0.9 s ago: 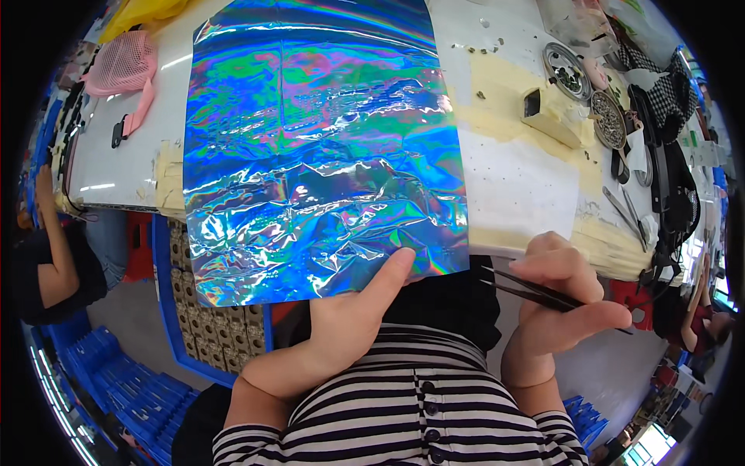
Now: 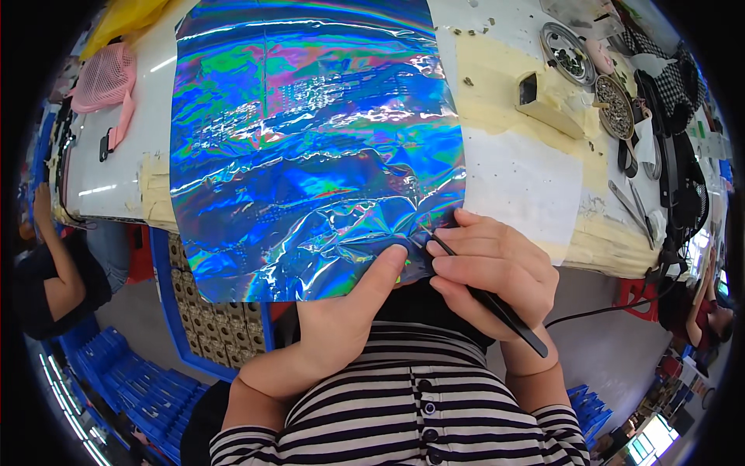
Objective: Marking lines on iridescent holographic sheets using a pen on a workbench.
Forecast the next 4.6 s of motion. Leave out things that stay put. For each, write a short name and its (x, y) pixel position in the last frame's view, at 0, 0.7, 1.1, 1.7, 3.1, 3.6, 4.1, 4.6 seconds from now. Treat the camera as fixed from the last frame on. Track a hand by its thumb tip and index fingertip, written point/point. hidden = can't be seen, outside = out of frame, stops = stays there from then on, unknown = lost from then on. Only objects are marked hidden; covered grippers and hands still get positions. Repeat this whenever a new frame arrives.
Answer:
black tweezers: (489, 296) (487, 295) (488, 296) hidden (488, 298) (506, 297) (490, 303) (485, 303)
left hand: (395, 254)/(388, 229) (392, 253)/(387, 226) (384, 253)/(374, 206) (387, 254)/(378, 206) (387, 251)/(381, 209) (386, 249)/(376, 209) (388, 253)/(383, 215) (389, 253)/(387, 216)

